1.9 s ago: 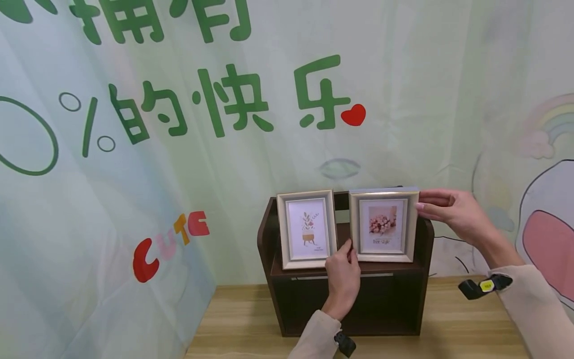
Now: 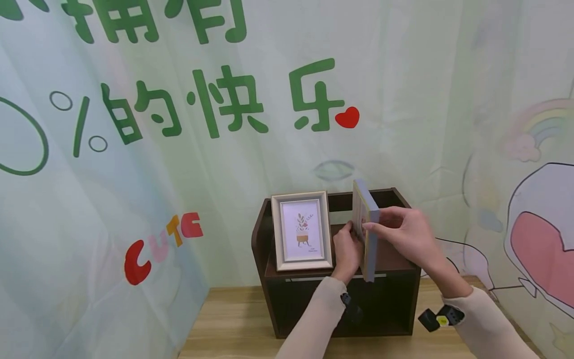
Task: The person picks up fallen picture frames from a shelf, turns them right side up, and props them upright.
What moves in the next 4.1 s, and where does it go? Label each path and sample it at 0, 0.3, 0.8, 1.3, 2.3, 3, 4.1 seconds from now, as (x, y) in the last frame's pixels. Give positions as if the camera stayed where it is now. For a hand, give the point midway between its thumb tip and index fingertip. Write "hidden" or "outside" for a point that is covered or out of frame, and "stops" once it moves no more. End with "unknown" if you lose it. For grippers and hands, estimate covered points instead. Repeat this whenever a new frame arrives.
picture frame with pink flower photo: (365, 228) (363, 228) (365, 229) (367, 229) (366, 230) (364, 231) (381, 233)
left hand: (344, 231) (345, 229) (345, 227) (342, 205) (364, 207) (361, 206) (390, 209)
right hand: (356, 221) (352, 222) (354, 221) (357, 221) (366, 220) (358, 235) (380, 240)

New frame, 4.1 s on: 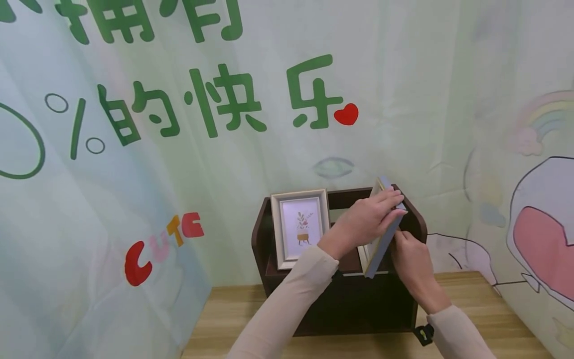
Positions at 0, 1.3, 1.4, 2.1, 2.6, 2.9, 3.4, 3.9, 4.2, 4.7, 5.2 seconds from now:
left hand: (390, 207) (391, 204) (386, 200) (355, 198) (350, 198) (352, 202) (349, 203) (347, 209) (342, 214) (339, 218) (337, 226)
right hand: (380, 238) (381, 241) (381, 241) (393, 226) (393, 219) (390, 217) (397, 209) (403, 203) (403, 198) (398, 192) (390, 189)

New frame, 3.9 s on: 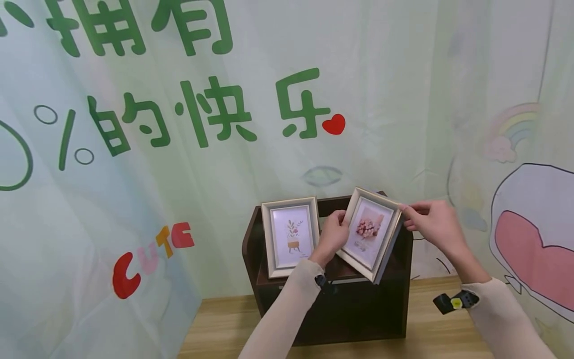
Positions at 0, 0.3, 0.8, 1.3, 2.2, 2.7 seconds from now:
left hand: (337, 215) (331, 220) (328, 224) (327, 232) stops
right hand: (389, 208) (389, 203) (385, 198) (377, 195) (371, 193) (372, 193)

